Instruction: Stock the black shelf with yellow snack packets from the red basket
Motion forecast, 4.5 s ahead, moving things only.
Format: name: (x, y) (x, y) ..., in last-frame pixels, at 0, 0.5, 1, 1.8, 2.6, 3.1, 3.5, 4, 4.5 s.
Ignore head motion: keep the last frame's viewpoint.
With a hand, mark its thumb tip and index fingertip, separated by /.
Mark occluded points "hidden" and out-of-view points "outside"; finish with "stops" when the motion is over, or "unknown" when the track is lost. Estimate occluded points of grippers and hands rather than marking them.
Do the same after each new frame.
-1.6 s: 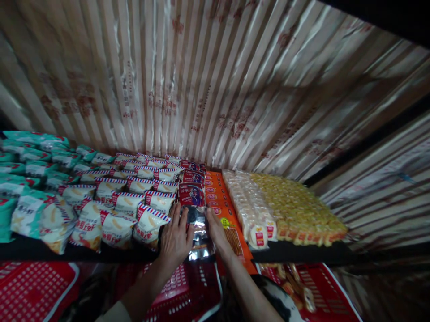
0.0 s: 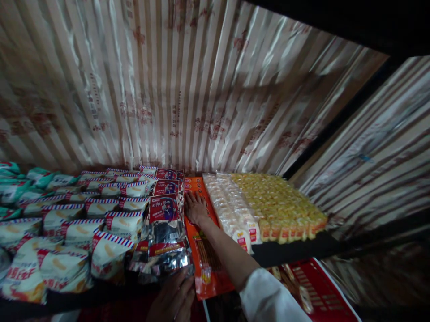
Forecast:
orange spicy strip snack packet: (206, 254) (206, 254) (206, 254) (206, 254) (206, 254) (204, 253) (204, 257) (210, 262) (210, 258)
left hand: (186, 301)/(194, 293) outside/(206, 317) outside outside outside/(188, 314) outside outside outside outside
right hand: (185, 204)/(186, 194) (185, 204)/(186, 194) (185, 204)/(186, 194) (186, 202)/(186, 194) (191, 196)/(190, 190) (207, 245)/(202, 232) (208, 255)/(204, 238) (217, 254)/(206, 239) (207, 222)/(196, 208)

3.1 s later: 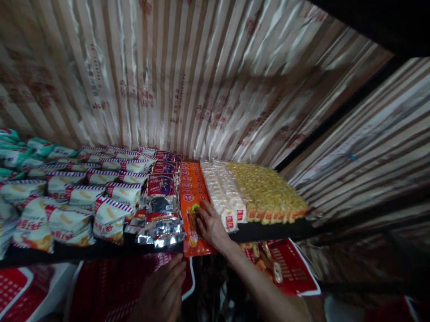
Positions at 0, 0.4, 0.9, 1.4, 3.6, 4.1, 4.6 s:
orange spicy strip snack packet: (196, 224) (196, 228) (201, 231) (201, 230) (197, 225) (199, 227) (202, 230)
left hand: (176, 287)/(188, 277) (188, 305)/(201, 291) (208, 306)/(216, 289) (213, 298)/(220, 281) (165, 280)/(179, 270) (174, 286)/(184, 271) (184, 298)/(198, 284)
right hand: (199, 219)/(196, 208) (199, 227)/(197, 214) (208, 227)/(199, 214) (201, 201)/(192, 189) (199, 193)/(191, 190) (197, 199)/(194, 194) (209, 194)/(200, 188)

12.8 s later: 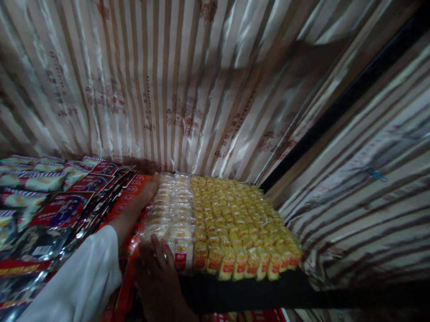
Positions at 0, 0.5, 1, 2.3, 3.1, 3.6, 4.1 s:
left hand: (158, 171)/(163, 180) (152, 199)/(153, 195) (144, 305)/(153, 281) (153, 301)/(154, 272) (150, 299)/(153, 271) (169, 308)/(174, 277) (235, 284)/(243, 262)
right hand: (133, 277)/(133, 259) (160, 298)/(151, 279) (164, 303)/(152, 284) outside/(178, 303) outside outside/(233, 317) (292, 271)/(292, 248)

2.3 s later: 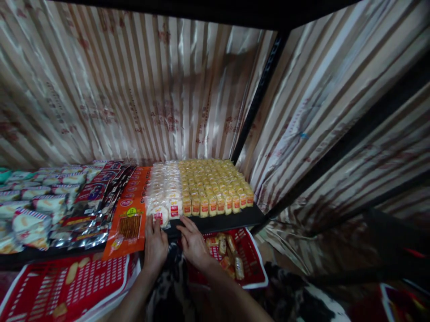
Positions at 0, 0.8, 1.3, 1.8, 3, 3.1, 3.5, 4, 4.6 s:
left hand: (161, 230)/(160, 217) (160, 230)/(159, 217) (170, 227)/(170, 213) (207, 211)/(210, 199) (217, 211)/(215, 199) stops
right hand: (186, 236)/(175, 227) (204, 249)/(195, 239) (217, 240)/(208, 229) (242, 200)/(244, 189) (206, 175)/(205, 169) (202, 174)/(201, 168) (195, 172)/(195, 167) (185, 171)/(186, 165) (191, 166)/(193, 163)

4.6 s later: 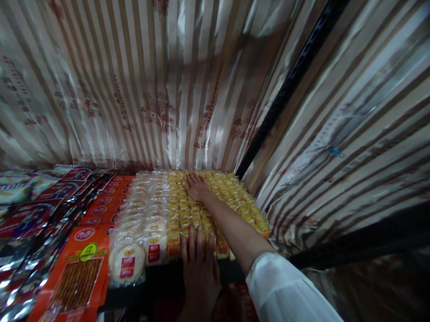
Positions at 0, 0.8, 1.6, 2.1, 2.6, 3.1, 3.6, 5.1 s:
left hand: (215, 255)/(213, 235) (216, 256)/(215, 237) (213, 257)/(213, 238) (214, 259)/(213, 238) (220, 260)/(216, 238) (249, 284)/(251, 267) (262, 281)/(259, 261) (262, 274)/(261, 255)
right hand: (182, 181)/(187, 174) (199, 181)/(204, 175) (222, 183)/(225, 173) (245, 271)/(241, 246) (245, 269)/(240, 247) (261, 272)/(252, 253) (264, 260)/(260, 238) (265, 239)/(265, 224)

